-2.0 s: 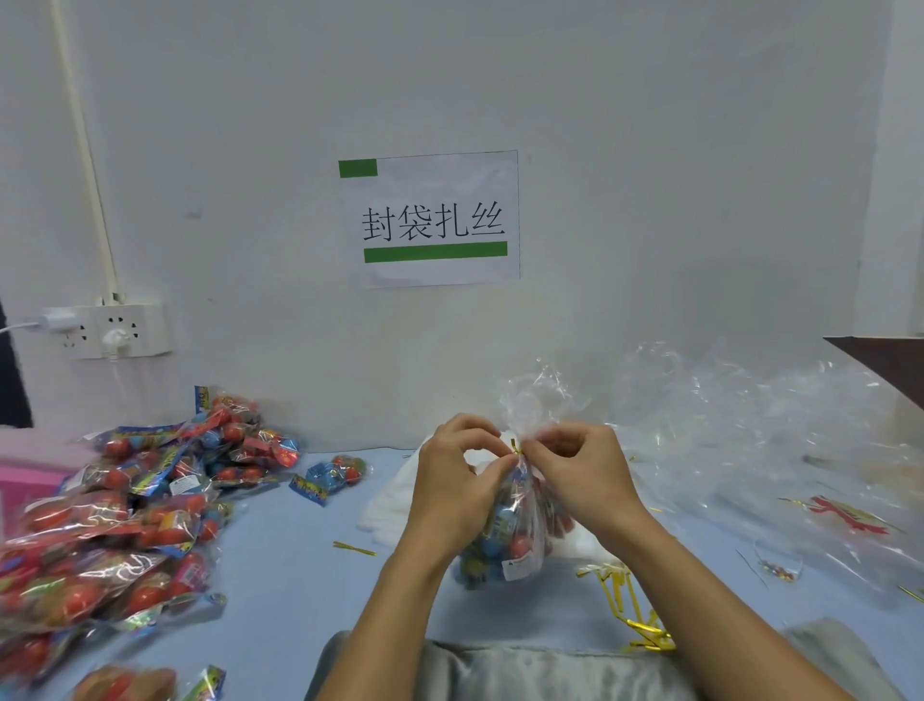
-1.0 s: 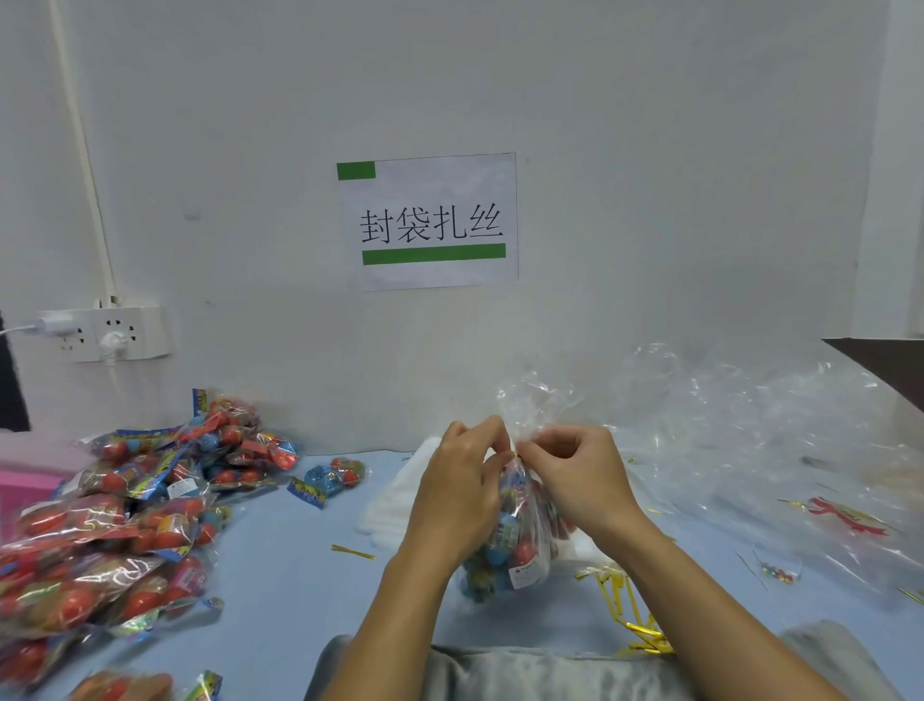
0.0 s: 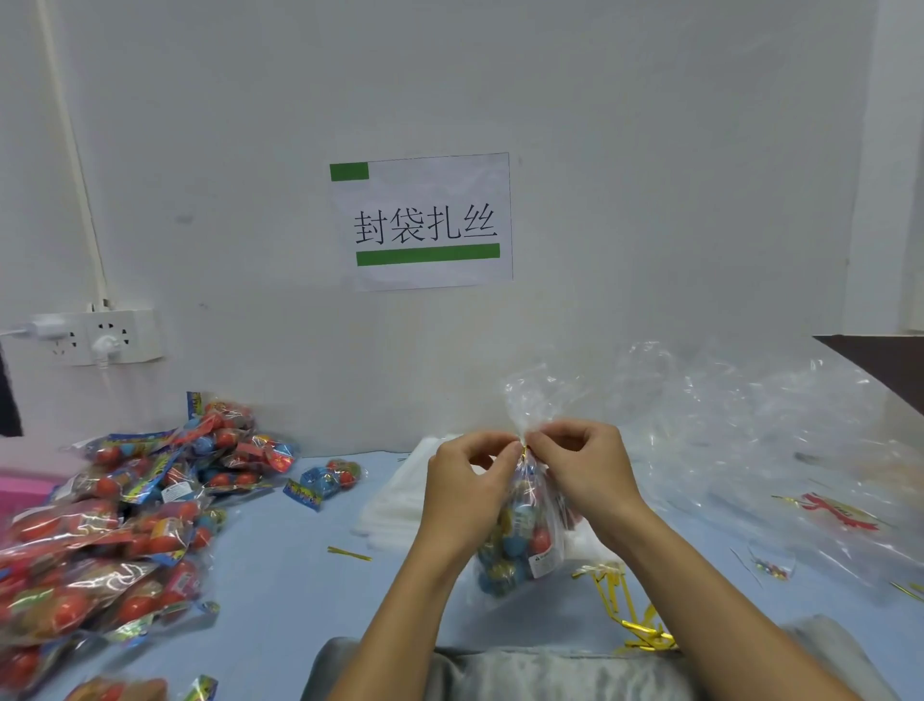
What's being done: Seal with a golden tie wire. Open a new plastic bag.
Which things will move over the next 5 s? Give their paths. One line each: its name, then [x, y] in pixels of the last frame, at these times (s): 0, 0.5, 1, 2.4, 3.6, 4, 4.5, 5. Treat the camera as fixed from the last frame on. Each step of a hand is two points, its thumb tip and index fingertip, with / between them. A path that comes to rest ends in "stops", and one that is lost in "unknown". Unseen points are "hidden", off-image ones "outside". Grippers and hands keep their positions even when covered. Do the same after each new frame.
clear bag filled with candy packets: [525, 523] [533, 515] [538, 482] [527, 425] [860, 217] hidden hidden hidden
golden tie wire: [523, 442] [534, 447] [571, 406] hidden hidden hidden hidden hidden
left hand: [517, 441]/[527, 442] [526, 452]/[541, 452] [495, 433]/[531, 488] [532, 446]/[489, 426] [462, 463]/[480, 481] [485, 487]/[500, 487] [486, 507]/[498, 494] [512, 512]/[520, 495]
right hand: [528, 432]/[524, 436] [538, 434]/[532, 440] [573, 404]/[565, 410] [543, 410]/[538, 409] [767, 267]/[733, 292] [628, 445]/[613, 437] [617, 521]/[625, 507] [655, 491]/[658, 491]

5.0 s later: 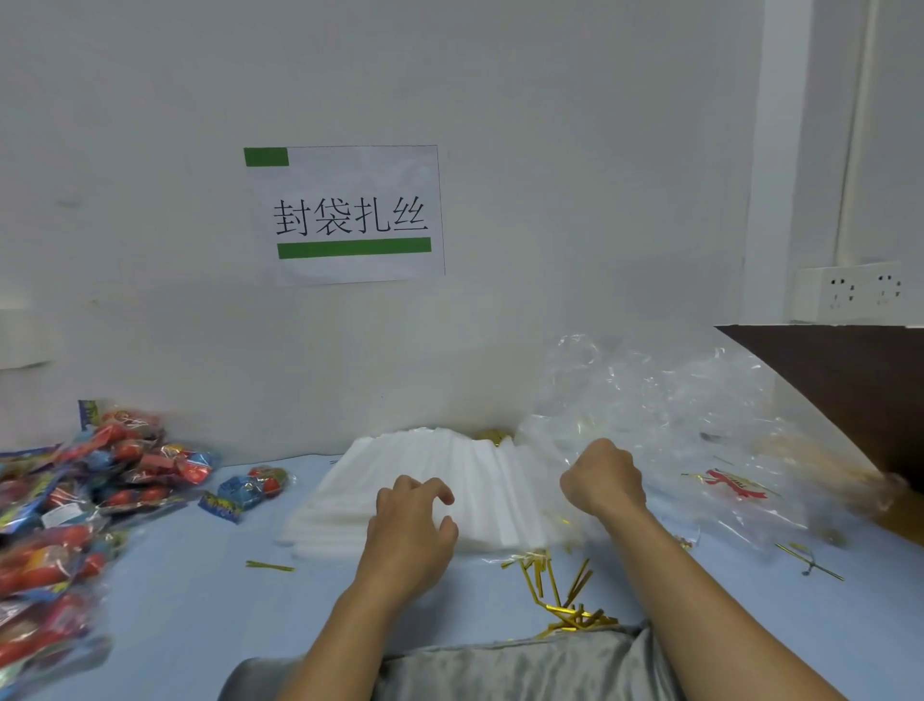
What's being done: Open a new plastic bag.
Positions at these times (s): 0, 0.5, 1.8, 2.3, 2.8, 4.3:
clear plastic bag: [541, 489] [527, 499] [512, 498] [526, 483] [555, 441] [431, 475]
left hand: [442, 508]/[451, 491] [502, 513]/[507, 474] [477, 523]/[481, 491] [469, 519]/[479, 502] [457, 517]/[461, 511] [411, 477]/[394, 448]
right hand: [580, 477]/[582, 477] [513, 451]/[516, 456] [535, 458]/[524, 470] [579, 452]/[562, 451] [650, 342]/[634, 340] [437, 462]/[427, 438]

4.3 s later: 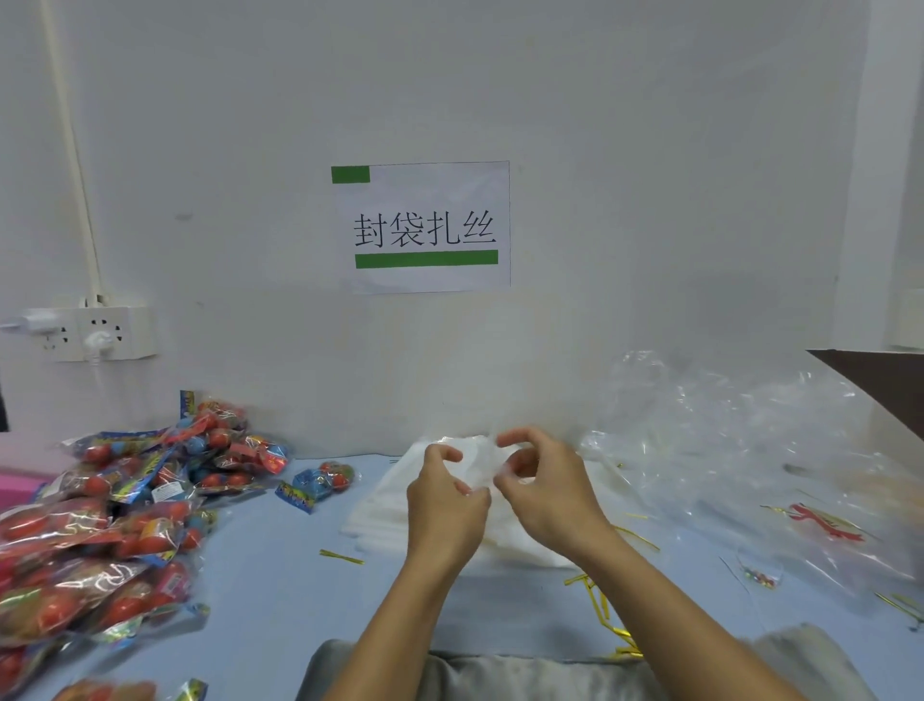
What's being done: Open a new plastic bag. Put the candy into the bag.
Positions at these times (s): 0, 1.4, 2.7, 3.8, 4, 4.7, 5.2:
clear plastic bag: [498, 484] [493, 490] [496, 488] [493, 485] [534, 482] [538, 505] [506, 505]
blue and red candy packet: [316, 484] [316, 484] [316, 484] [316, 484] [316, 484] [340, 485] [441, 407]
left hand: [478, 484]/[462, 454] [427, 476]/[423, 443] [480, 474]/[466, 434] [432, 488]/[442, 503] [516, 480]/[464, 463] [327, 492]/[332, 492] [425, 401]/[423, 406]
right hand: [505, 472]/[496, 447] [563, 461]/[561, 446] [519, 474]/[519, 455] [525, 449]/[537, 426] [591, 437]/[585, 441] [580, 444]/[589, 456] [559, 451]/[560, 456]

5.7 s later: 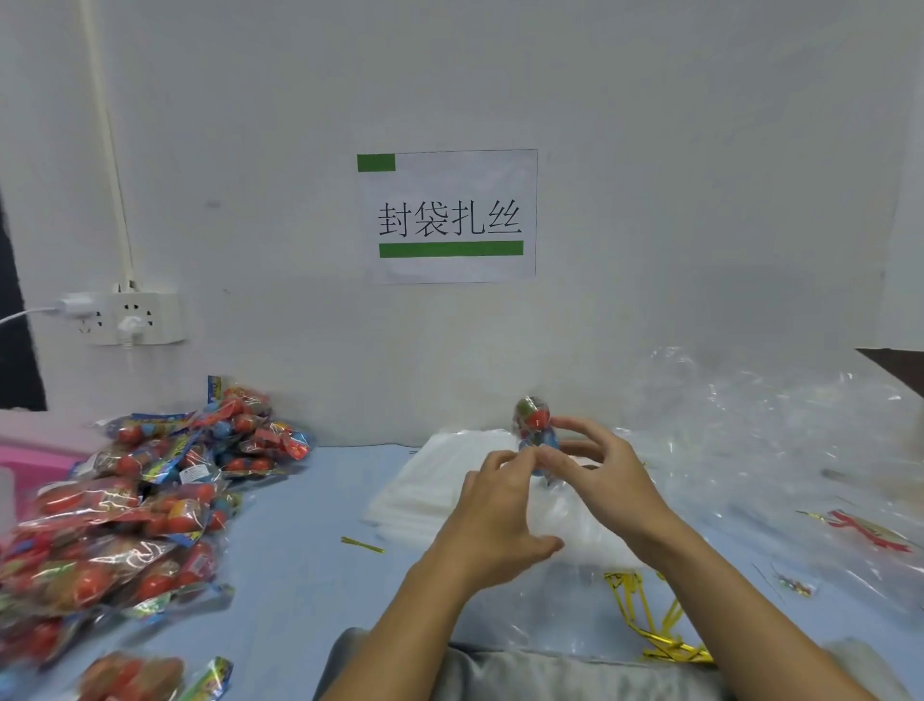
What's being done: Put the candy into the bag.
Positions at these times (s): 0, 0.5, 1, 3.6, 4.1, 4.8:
clear plastic bag: [556, 542] [533, 537] [531, 485] [489, 496] [531, 501] [526, 515]
blue and red candy packet: [534, 428] [634, 408] [548, 506] [481, 514] [518, 525] [525, 535]
red and purple candy packet: hidden hidden hidden [384, 371] [571, 381] [547, 443]
left hand: [565, 535]/[554, 455] [511, 486]/[535, 443] [504, 446]/[509, 456] [442, 459]/[440, 440] [496, 447]/[494, 455] [516, 479]/[472, 399]
right hand: [536, 441]/[542, 416] [644, 407]/[641, 400] [540, 465]/[577, 492] [369, 368]/[396, 337] [553, 381]/[575, 347] [526, 458]/[552, 423]

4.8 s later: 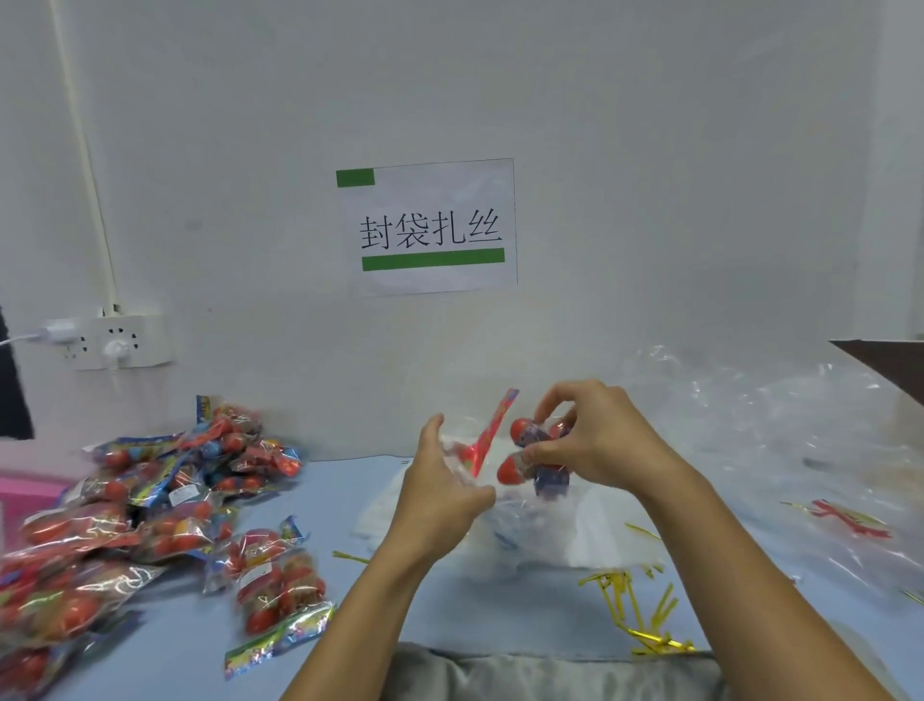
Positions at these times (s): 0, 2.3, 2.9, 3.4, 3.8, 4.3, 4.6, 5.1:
clear plastic bag: [513, 520] [487, 517] [487, 532] [504, 497] [515, 498] [498, 489] [475, 503] [467, 518]
red and purple candy packet: [528, 448] [476, 540] [478, 563] [509, 518] [530, 517] [523, 535] [488, 575] [483, 601]
red and brown candy packet: [280, 600] [432, 433] [491, 468] [509, 416] [497, 431] [500, 464] [482, 478] [481, 497]
left hand: [501, 485]/[456, 408] [432, 436]/[437, 450] [468, 442]/[489, 447] [468, 454]/[476, 460] [482, 457]/[486, 470] [428, 447]/[436, 443] [384, 431]/[400, 436] [311, 533]/[294, 495]
right hand: [509, 464]/[533, 428] [446, 423]/[436, 431] [486, 466]/[474, 485] [516, 418]/[503, 412] [505, 436]/[502, 463] [524, 456]/[533, 468] [535, 418]/[529, 401] [540, 406]/[534, 390]

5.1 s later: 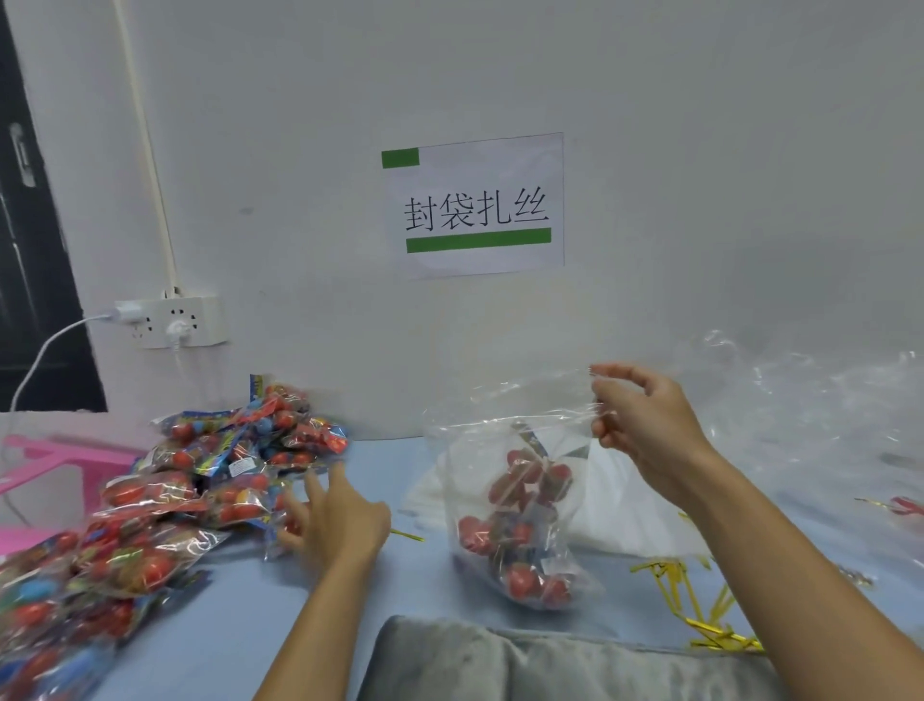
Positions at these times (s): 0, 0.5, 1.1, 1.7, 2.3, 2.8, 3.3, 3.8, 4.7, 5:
clear plastic bag: [517, 499] [517, 497] [516, 529] [525, 521] [521, 512] [500, 515] [526, 515] [536, 452] [564, 512] [572, 520]
red and purple candy packet: [534, 581] [534, 585] [533, 585] [532, 578] [546, 587] [539, 586] [520, 589] [522, 537] [551, 583] [552, 586]
red and brown candy packet: [531, 478] [533, 482] [527, 490] [537, 487] [531, 494] [500, 507] [565, 523] [580, 463] [612, 511] [622, 533]
red candy packet with blue header: [296, 523] [346, 383] [512, 381] [559, 384] [532, 413] [520, 454] [522, 485] [524, 457] [556, 516] [563, 530]
left hand: [361, 507]/[345, 470] [303, 364]/[327, 363] [456, 345]/[459, 345] [518, 466]/[503, 461] [448, 391]/[456, 384] [472, 396]/[493, 415] [496, 430]/[453, 426] [482, 359]/[477, 373] [498, 399]/[517, 416] [519, 405]/[539, 425]
right hand: [594, 388]/[587, 373] [585, 383]/[572, 373] [538, 426]/[512, 400] [550, 385]/[549, 372] [534, 424]/[520, 398] [508, 484]/[512, 471] [578, 414]/[566, 398] [629, 373]/[606, 341] [574, 389]/[545, 403] [536, 470]/[591, 493]

